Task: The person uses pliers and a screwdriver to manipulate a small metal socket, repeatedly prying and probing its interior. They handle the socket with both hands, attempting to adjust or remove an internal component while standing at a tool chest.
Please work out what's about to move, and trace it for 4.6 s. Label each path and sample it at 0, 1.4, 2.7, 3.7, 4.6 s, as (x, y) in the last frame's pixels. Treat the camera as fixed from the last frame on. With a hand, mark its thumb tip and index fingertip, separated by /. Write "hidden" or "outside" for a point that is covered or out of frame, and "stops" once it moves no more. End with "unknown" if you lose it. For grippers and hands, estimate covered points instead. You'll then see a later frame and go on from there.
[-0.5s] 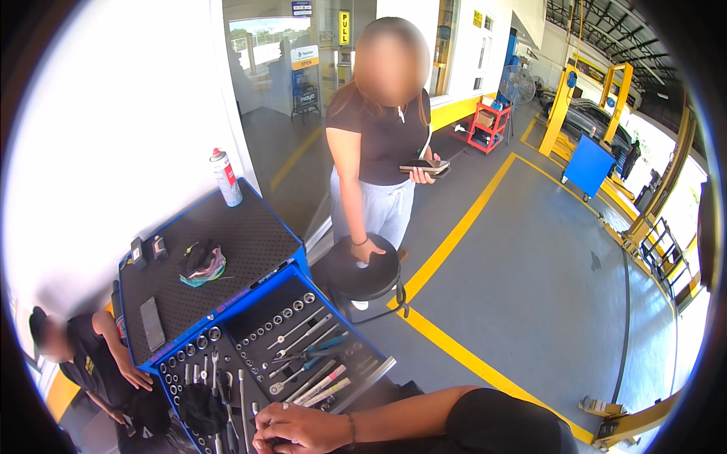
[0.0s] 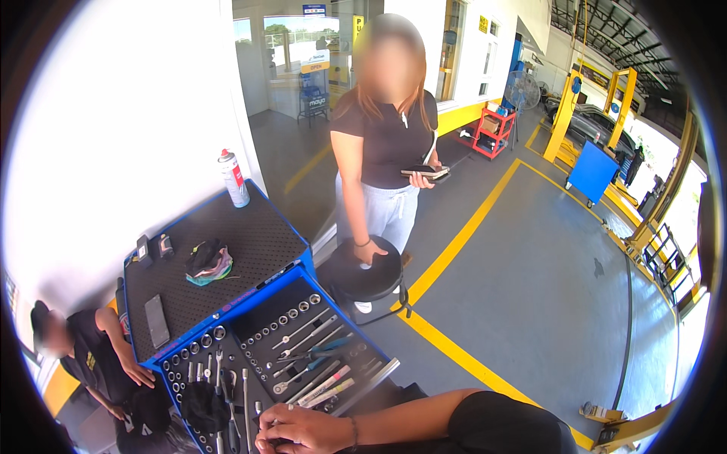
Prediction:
chrome socket wrench with long handle: hidden hidden (243, 451) hidden (241, 421)
left hand: (247, 427)/(268, 413) (253, 438)/(258, 407) outside/(219, 433) (219, 429)/(209, 413) (200, 441)/(210, 411)
right hand: (281, 450)/(271, 439) (285, 444)/(269, 432) (244, 381)/(232, 367) (254, 387)/(244, 373) (263, 404)/(248, 389)

